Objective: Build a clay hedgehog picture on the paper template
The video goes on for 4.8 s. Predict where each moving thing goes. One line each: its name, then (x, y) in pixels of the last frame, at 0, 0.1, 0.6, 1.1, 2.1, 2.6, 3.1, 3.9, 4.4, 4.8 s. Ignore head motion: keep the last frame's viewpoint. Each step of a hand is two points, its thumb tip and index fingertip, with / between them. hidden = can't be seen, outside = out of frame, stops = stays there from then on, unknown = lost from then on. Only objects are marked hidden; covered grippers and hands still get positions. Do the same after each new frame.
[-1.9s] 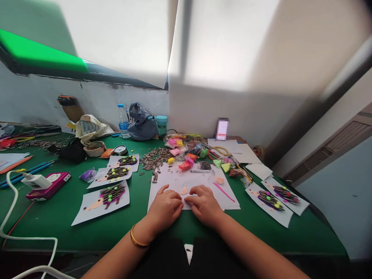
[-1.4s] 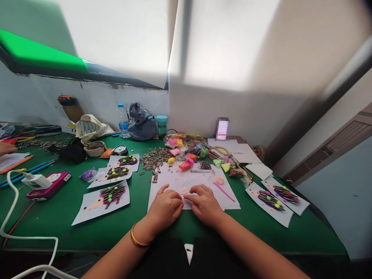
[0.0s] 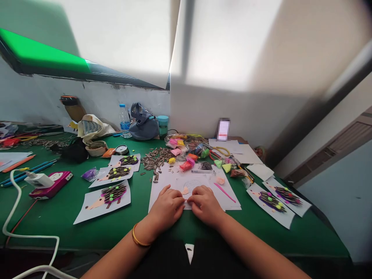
right hand: (193, 202)/(188, 203) (194, 201)/(188, 201) (193, 202)/(185, 199) (193, 203)/(185, 201) (190, 205)/(186, 204) (191, 206)/(185, 203) (196, 198)/(185, 194) stops

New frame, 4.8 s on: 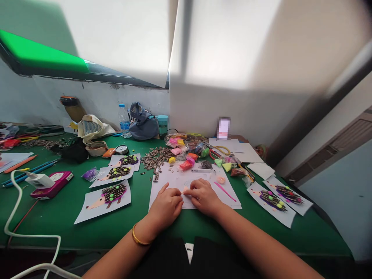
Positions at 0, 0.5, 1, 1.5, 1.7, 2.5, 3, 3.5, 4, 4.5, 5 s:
bag of red clay: (185, 165) (185, 165) (185, 165) (185, 165) (185, 165) (185, 165) (182, 166) (192, 178) (194, 179) (189, 177) (188, 164)
left hand: (181, 201)/(185, 204) (181, 201)/(185, 204) (180, 201)/(184, 203) (171, 193)/(173, 185) (171, 191)/(171, 191) (172, 188)/(175, 186) (174, 189)/(172, 193) (187, 176)/(186, 177) (191, 184)/(194, 180) (185, 176)/(181, 169) (179, 164)/(177, 160)
right hand: (193, 196)/(184, 194) (192, 197)/(184, 193) (193, 200)/(183, 195) (208, 185)/(199, 176) (210, 183)/(201, 175) (208, 176)/(202, 168) (182, 169)/(180, 165) (189, 179)/(190, 178) (191, 181)/(191, 179) (189, 184)/(187, 172) (187, 168)/(187, 160)

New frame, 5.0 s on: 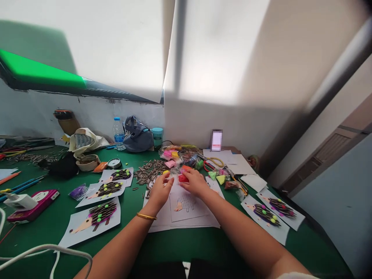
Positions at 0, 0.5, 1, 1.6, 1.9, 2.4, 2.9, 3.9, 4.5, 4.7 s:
bag of magenta clay: (184, 170) (183, 166) (182, 182) (184, 195) (186, 197) (185, 195) (200, 176) (190, 175) stops
left hand: (173, 179)/(172, 174) (172, 180)/(173, 178) (179, 184)/(181, 178) (184, 192)/(182, 191) (183, 197)/(183, 189) (179, 191)/(178, 191) (173, 187)/(174, 187) (170, 202)/(179, 198) (174, 207)/(183, 207) (170, 205)/(182, 198)
right hand: (182, 182)/(182, 174) (185, 168)/(183, 167) (183, 187)/(179, 178) (183, 199)/(180, 187) (181, 200)/(181, 188) (184, 199)/(182, 193) (200, 176)/(200, 175) (203, 182)/(198, 176) (212, 179)/(209, 174) (201, 179)/(199, 170)

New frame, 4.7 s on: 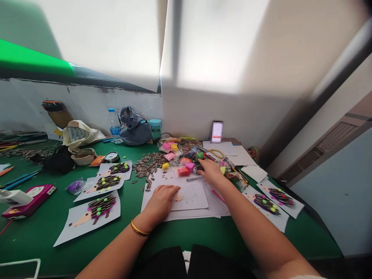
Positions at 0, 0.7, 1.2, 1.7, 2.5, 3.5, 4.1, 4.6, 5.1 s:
bag of black clay: (200, 168) (189, 186) (188, 187) (188, 188) (191, 180) (201, 171) stops
left hand: (170, 198)/(181, 190) (185, 185)/(181, 186) (184, 188)/(186, 186) (181, 184)/(182, 188) (176, 182)/(174, 179) (174, 183)/(171, 185) (175, 192)/(176, 194) (179, 195)/(180, 196) (179, 196)/(181, 195)
right hand: (200, 171)/(199, 162) (193, 187)/(188, 183) (191, 188)/(185, 185) (191, 189)/(185, 185) (195, 181)/(190, 176) (206, 172)/(202, 164) (203, 187)/(196, 184) stops

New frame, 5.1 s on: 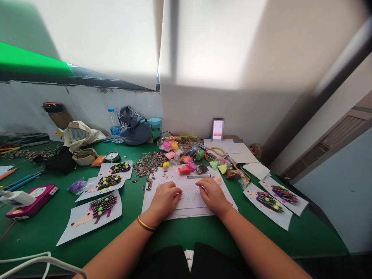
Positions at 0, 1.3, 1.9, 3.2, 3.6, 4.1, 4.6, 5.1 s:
bag of black clay: (201, 169) (201, 169) (201, 169) (201, 169) (201, 169) (201, 169) (201, 168) (193, 183)
left hand: (180, 194)/(182, 194) (180, 197)/(182, 196) (179, 191)/(182, 192) (177, 196)/(183, 195) (177, 196)/(183, 195) (174, 196)/(183, 195) (170, 197)/(181, 191) (178, 190)/(180, 186)
right hand: (202, 187)/(195, 185) (199, 191)/(193, 189) (197, 192)/(192, 190) (197, 192)/(192, 191) (197, 192)/(192, 191) (199, 190)/(193, 189) (205, 171)/(202, 165) (197, 185)/(192, 175)

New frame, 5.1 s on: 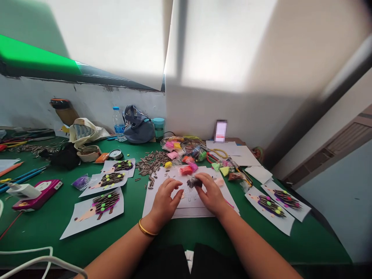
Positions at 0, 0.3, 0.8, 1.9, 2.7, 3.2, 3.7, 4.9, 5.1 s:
bag of black clay: (195, 183) (191, 187) (189, 190) (191, 188) (191, 188) (189, 191) stops
left hand: (180, 190)/(182, 185) (182, 190)/(185, 186) (183, 191)/(185, 190) (176, 185)/(179, 182) (178, 188)/(178, 187) (182, 190)/(183, 191) (184, 192)/(189, 192) (182, 189)/(183, 184) (181, 187)/(181, 189)
right hand: (199, 185)/(195, 176) (194, 190)/(190, 181) (193, 192)/(188, 185) (195, 191)/(191, 183) (195, 192)/(191, 183) (192, 194)/(187, 187) stops

